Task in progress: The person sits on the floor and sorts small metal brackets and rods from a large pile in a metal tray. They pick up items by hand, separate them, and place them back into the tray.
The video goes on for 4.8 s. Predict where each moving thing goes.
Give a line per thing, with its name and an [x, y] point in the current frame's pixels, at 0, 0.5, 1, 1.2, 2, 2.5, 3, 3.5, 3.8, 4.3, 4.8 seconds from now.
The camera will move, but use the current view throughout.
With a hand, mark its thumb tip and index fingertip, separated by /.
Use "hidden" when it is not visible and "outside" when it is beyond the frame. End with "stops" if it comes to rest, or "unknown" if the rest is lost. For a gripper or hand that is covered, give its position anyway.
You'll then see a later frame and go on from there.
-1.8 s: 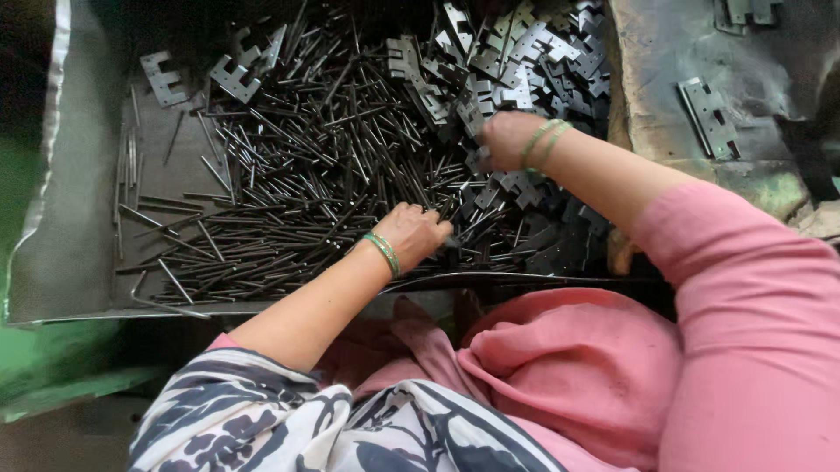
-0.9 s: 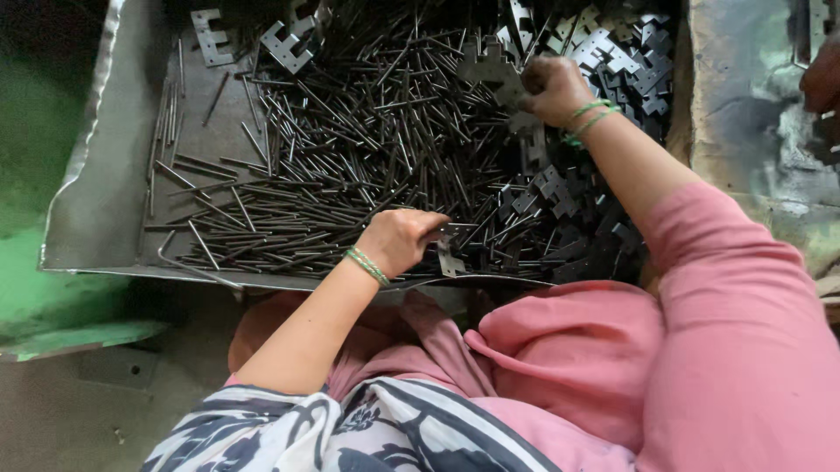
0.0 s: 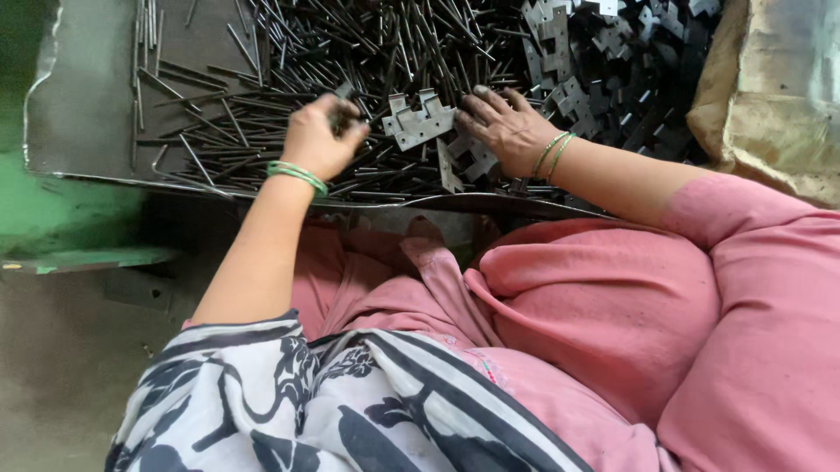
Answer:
bent two-pronged metal hook: [188, 182] [188, 182] [188, 182] [188, 182] hidden hidden [209, 177] [380, 4] outside outside outside
notched metal hinge plate: [345, 105] [371, 149] [346, 106] [406, 114] [835, 26] hidden hidden hidden hidden hidden hidden
notched metal hinge plate: hidden [505, 112] [537, 85] [485, 53] hidden hidden hidden hidden hidden hidden hidden
left hand: [362, 135]/[355, 114] [348, 166]/[351, 134] [360, 84]/[373, 71] [389, 73]/[425, 69] [235, 122]/[185, 97] [233, 185]/[239, 171] [198, 185]/[187, 182] [450, 145]/[445, 113] [307, 136]/[282, 101] [249, 150]/[231, 139] [253, 146]/[230, 134]
right hand: [497, 158]/[458, 110] [518, 115]/[517, 87] [541, 80]/[538, 41] [481, 84]/[481, 10] [728, 93]/[733, 53] [523, 105]/[494, 66] [480, 178]/[458, 154] [437, 185]/[417, 66] [556, 62]/[568, 17] [557, 5]/outside [648, 67]/outside

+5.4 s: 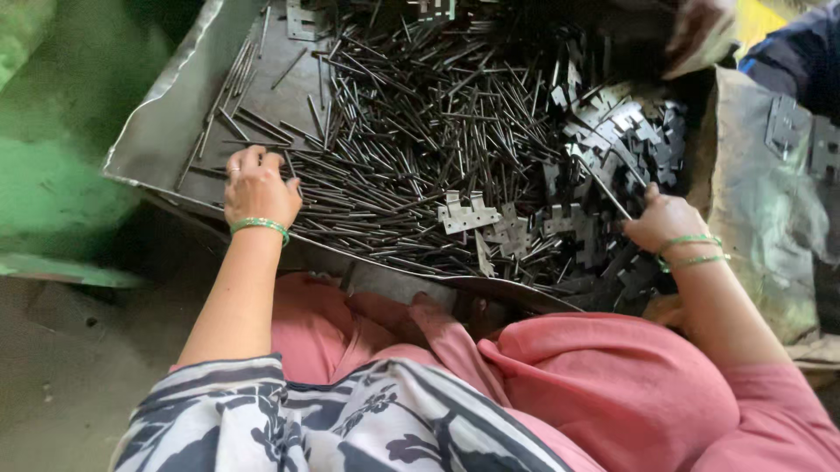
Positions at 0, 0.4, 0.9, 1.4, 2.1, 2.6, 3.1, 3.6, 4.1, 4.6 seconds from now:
bent two-pronged metal hook: [613, 170] [452, 110] [355, 12] [351, 34] [443, 229] [495, 167] [530, 158] stops
notched metal hinge plate: [345, 47] [345, 47] [345, 47] [345, 47] [345, 47] [399, 160] [389, 182] [352, 154] [430, 221] [498, 213]
notched metal hinge plate: hidden hidden hidden hidden hidden hidden hidden [529, 216] [571, 205] [504, 215]
left hand: [296, 184]/[282, 165] [267, 172]/[258, 157] [273, 178]/[263, 154] [258, 174]/[260, 152] [271, 177]/[250, 146] [392, 180]/[377, 174] [394, 193]/[390, 177] [410, 180]/[410, 134] [428, 216]/[434, 206] [485, 168]/[512, 177]
right hand: [623, 223]/[652, 184] [481, 168]/[499, 119] [363, 61]/[389, 4] [371, 69]/[384, 51] [518, 261]/[474, 198] [546, 230]/[535, 176] [526, 226]/[534, 173] [533, 225]/[527, 196] [590, 191]/[589, 182] [516, 214]/[516, 147]

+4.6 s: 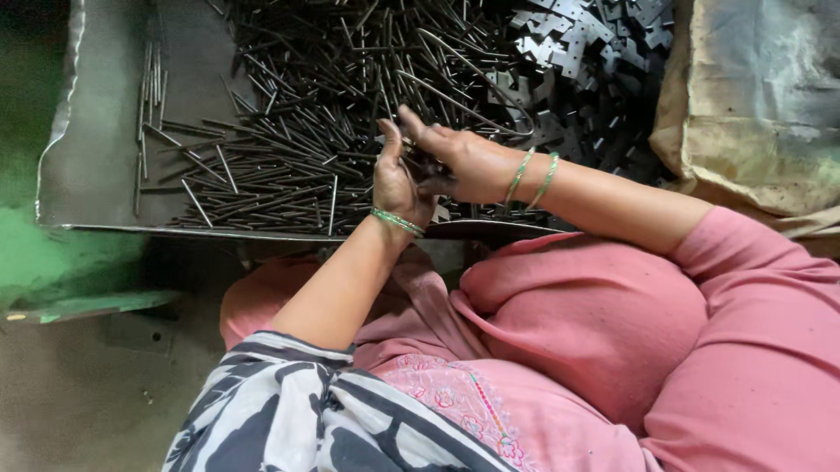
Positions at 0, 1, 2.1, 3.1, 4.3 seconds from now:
notched metal hinge plate: [420, 168] [774, 105] hidden hidden hidden
left hand: [390, 124]/[428, 124] [247, 169]/[206, 154] [233, 170]/[214, 165] [175, 176]/[173, 161] [198, 181]/[163, 165]
right hand: [443, 163]/[413, 91] [442, 185]/[401, 132] [469, 178]/[442, 138] [481, 227]/[454, 227] [602, 159]/[600, 137]

